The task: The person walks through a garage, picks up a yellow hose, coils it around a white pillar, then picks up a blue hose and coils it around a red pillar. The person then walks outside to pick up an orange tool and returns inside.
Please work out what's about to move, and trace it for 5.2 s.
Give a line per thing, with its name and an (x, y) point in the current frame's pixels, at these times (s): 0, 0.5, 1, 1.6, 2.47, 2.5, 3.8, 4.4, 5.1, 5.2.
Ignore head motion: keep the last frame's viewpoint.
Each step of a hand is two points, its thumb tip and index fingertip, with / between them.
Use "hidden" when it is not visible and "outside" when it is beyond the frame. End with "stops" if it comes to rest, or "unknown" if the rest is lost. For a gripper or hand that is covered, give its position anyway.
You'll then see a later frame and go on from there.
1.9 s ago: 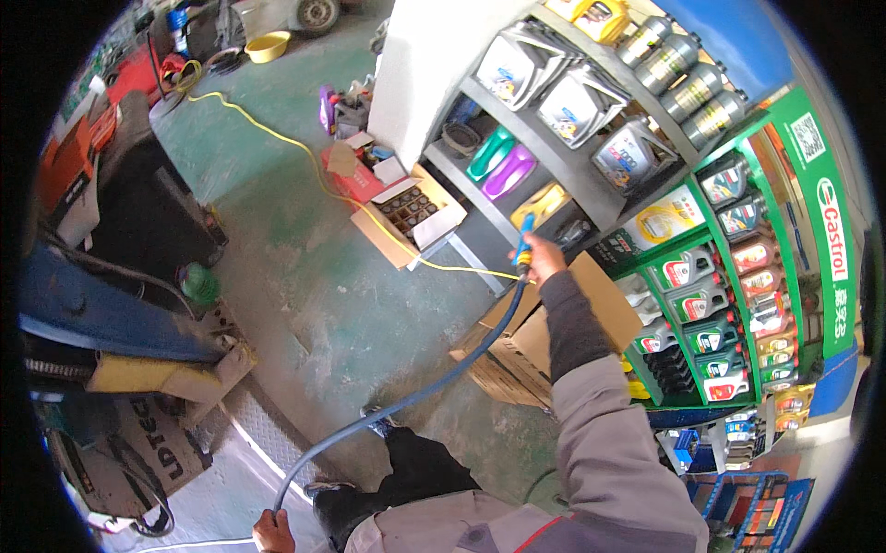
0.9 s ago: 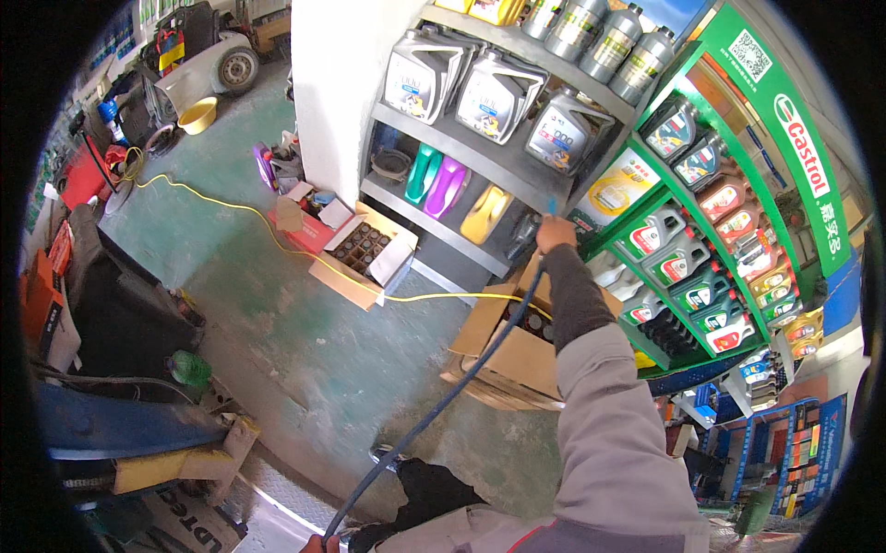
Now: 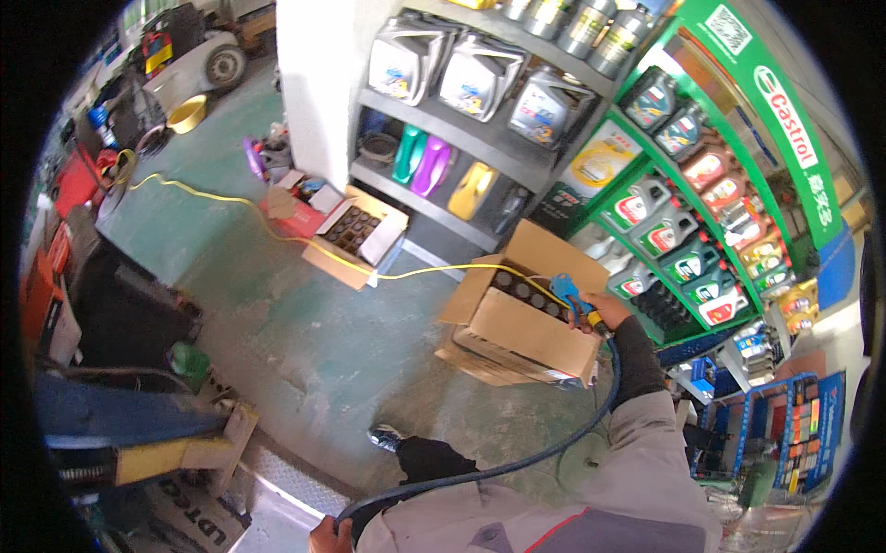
blue air blow gun: (572, 294) (431, 317) (474, 411) (343, 439) (293, 531) (288, 537) hidden outside outside outside
blue air hose: (498, 470) (361, 459) (392, 511) (327, 551) outside outside outside outside outside outside
left hand: (345, 520)/(336, 531) outside outside outside outside outside outside outside outside outside
right hand: (582, 292)/(572, 306) (432, 309)/(429, 314) (471, 402)/(472, 416) (343, 432)/(344, 437) (289, 532)/(296, 532) (285, 538)/(291, 537) unknown

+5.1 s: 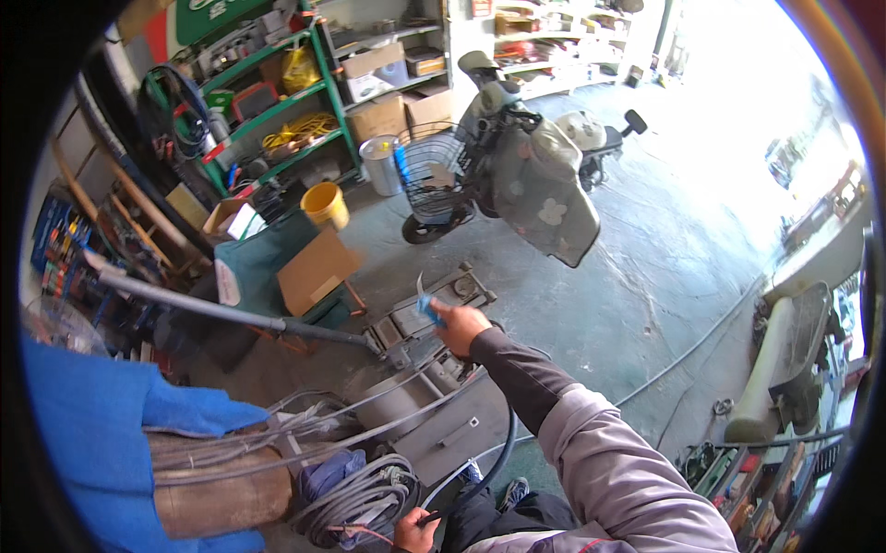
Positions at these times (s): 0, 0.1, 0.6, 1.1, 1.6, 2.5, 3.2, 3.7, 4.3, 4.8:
blue air blow gun: (431, 310) (448, 343) (540, 368) (622, 375) outside (638, 499) (715, 461) (744, 374) (711, 355) (735, 290)
blue air hose: (493, 473) (507, 473) (527, 488) (579, 495) (573, 543) (612, 488) (686, 410) (707, 355) (703, 312) (692, 263)
left hand: (439, 518)/(432, 522) (443, 513)/(435, 516) (464, 526)/(449, 527) (496, 502)/(482, 501) (612, 463)/(624, 451) (631, 363)/(621, 348) (661, 323)/(648, 320) (647, 278)/(656, 271) (692, 253)/(685, 266) (644, 247)/(636, 241)
right hand: (440, 330)/(438, 304) (460, 358)/(453, 340) (549, 381)/(541, 368) (627, 393)/(626, 376) outside (642, 500)/(636, 496) (716, 460)/(712, 453) (746, 374)/(741, 372) (712, 357)/(711, 350) (733, 283)/(729, 283)

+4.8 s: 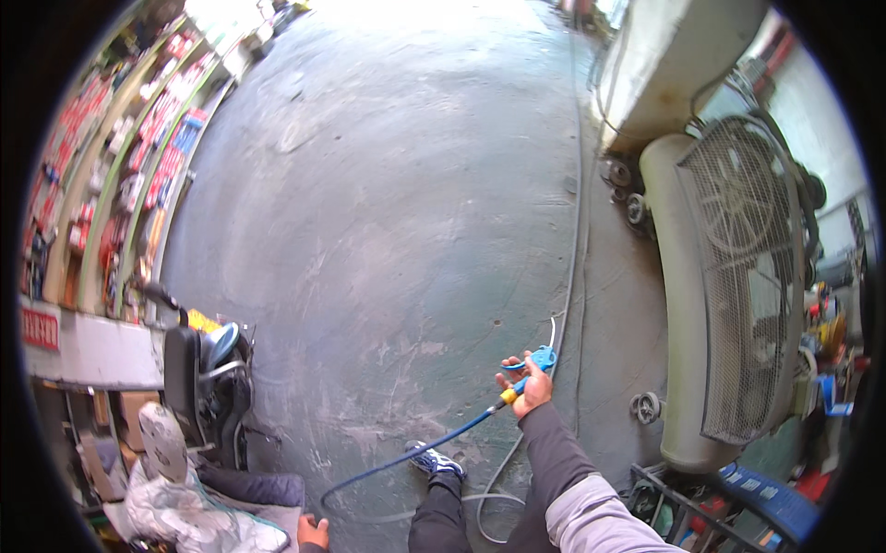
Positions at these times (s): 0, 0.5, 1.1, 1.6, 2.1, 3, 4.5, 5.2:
blue air blow gun: (540, 364) (355, 457) (330, 493) (273, 456) (248, 381) (224, 231) (157, 294) (154, 261)
blue air hose: (401, 460) (302, 480) (372, 546) (322, 511) (276, 442) (223, 352) (167, 262) (163, 252)
left hand: (327, 520)/(314, 517) (375, 477)/(343, 451) (321, 496)/(348, 506) (266, 459)/(289, 468) (243, 384)/(260, 396) (212, 231)/(226, 254) (181, 256)/(188, 256) (171, 272)/(176, 269)
right hand: (525, 359)/(518, 356) (334, 462)/(341, 458) (439, 462)/(457, 459) (361, 425)/(376, 426) (306, 293)/(320, 297) (233, 241)/(240, 242) (158, 288)/(161, 287) (155, 258)/(159, 257)

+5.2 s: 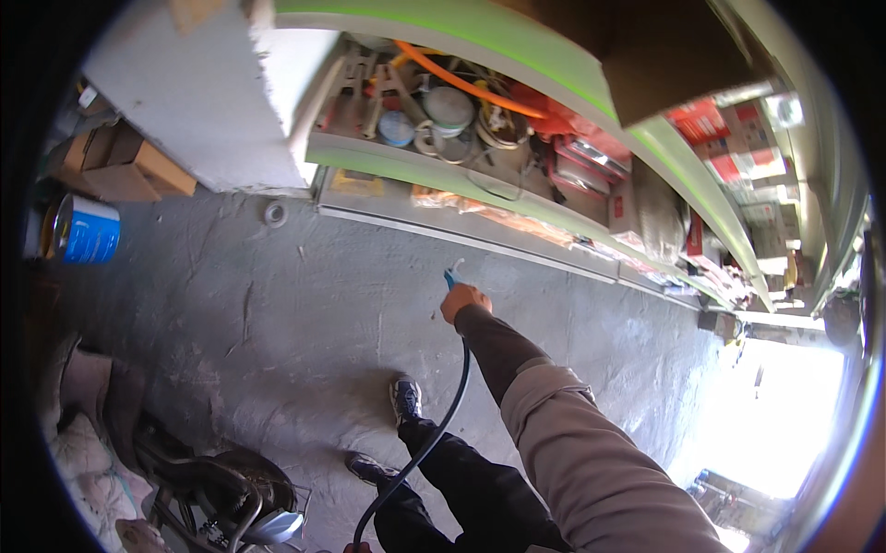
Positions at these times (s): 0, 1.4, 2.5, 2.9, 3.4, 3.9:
blue air blow gun: (451, 281) (569, 490) (509, 544) (546, 545) (601, 546) (581, 542)
blue air hose: (428, 447) (518, 549) outside (607, 532) (637, 526) (638, 523)
left hand: (362, 543)/(366, 551) (499, 540)/(487, 539) outside/(614, 548) (651, 518)/(651, 512) (679, 493)/(676, 488) (688, 506)/(686, 498)
right hand: (451, 305)/(454, 305) (563, 495)/(563, 498) (508, 548)/(512, 539) (545, 547)/(549, 540) (603, 549)/(603, 541) (581, 543)/(586, 536)

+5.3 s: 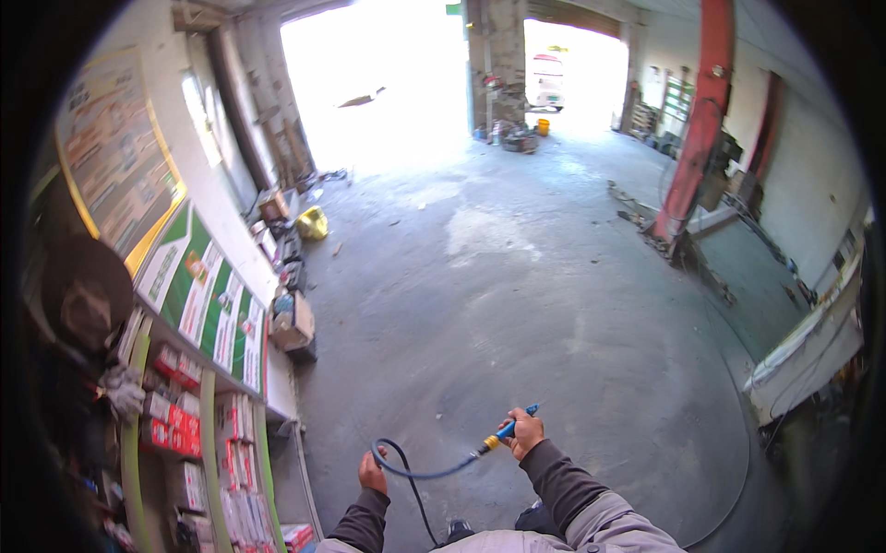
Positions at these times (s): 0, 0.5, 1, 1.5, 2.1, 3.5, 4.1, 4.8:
blue air blow gun: (515, 423) (591, 353) (645, 277) (692, 308) (651, 203) (604, 188) hidden hidden
blue air hose: (422, 476) (592, 416) (634, 327) (640, 292) (626, 208) (673, 203) hidden hidden
left hand: (373, 454)/(381, 452) (571, 367)/(562, 362) (638, 301)/(637, 318) (615, 286)/(603, 286) (615, 201)/(606, 204) (554, 152)/(551, 156) (507, 145)/(507, 150) (485, 144)/(485, 149)
right hand: (511, 406)/(511, 413) (608, 333)/(596, 350) (665, 270)/(651, 280) (692, 300)/(686, 303) (647, 199)/(645, 202) (597, 184)/(598, 190) (597, 166)/(598, 168) (525, 119)/(528, 121)

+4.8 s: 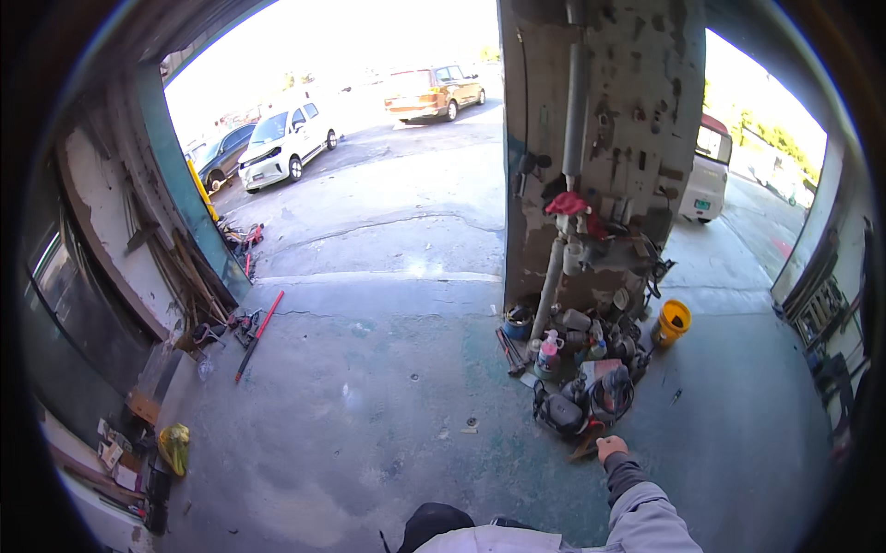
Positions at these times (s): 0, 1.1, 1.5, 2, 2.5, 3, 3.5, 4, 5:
left hand: outside (337, 306)/(333, 316) (334, 267)/(331, 276) (329, 224)/(325, 230) (324, 206)/(321, 213) (333, 159)/(332, 163) (326, 178)/(324, 181) (328, 148)/(327, 151) (330, 145)/(329, 147)
right hand: (598, 444)/(602, 447) (463, 269)/(473, 274) (412, 199)/(416, 203) (415, 215)/(421, 220) (380, 154)/(382, 156) (384, 176)/(388, 178) (368, 136)/(369, 138) (369, 151)/(372, 152) (365, 139)/(367, 141)

